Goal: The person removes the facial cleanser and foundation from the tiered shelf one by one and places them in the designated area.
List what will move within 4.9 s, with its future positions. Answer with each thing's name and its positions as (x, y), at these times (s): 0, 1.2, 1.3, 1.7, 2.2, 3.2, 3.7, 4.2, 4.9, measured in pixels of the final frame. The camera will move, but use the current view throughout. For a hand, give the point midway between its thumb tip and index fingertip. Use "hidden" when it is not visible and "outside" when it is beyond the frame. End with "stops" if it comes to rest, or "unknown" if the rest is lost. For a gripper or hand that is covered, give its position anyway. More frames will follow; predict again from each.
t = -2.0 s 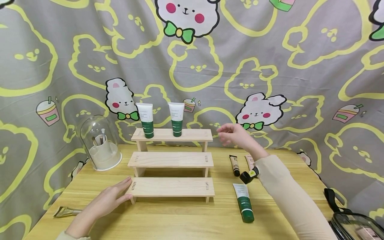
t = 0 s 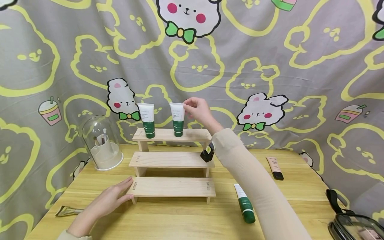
white and green facial cleanser tube: (178, 119) (217, 123) (225, 126) (249, 147) (263, 177) (268, 204) stops
right hand: (183, 105) (228, 108) (236, 111) (260, 130) (269, 161) (269, 188) (269, 189) (269, 190) (270, 185)

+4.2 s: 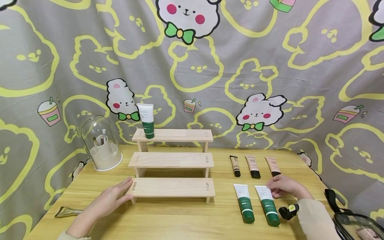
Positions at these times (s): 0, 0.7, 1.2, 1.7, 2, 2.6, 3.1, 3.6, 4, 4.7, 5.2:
right hand: (268, 190) (269, 185) (262, 158) (235, 136) (219, 127) (186, 113) (156, 109) (150, 109) (149, 108) (145, 108) (145, 109)

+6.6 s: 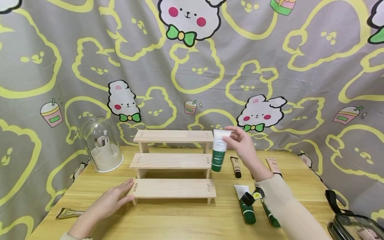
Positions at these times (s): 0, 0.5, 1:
white and green facial cleanser tube: (220, 150) (261, 166) hidden
right hand: (224, 133) (265, 149) unknown

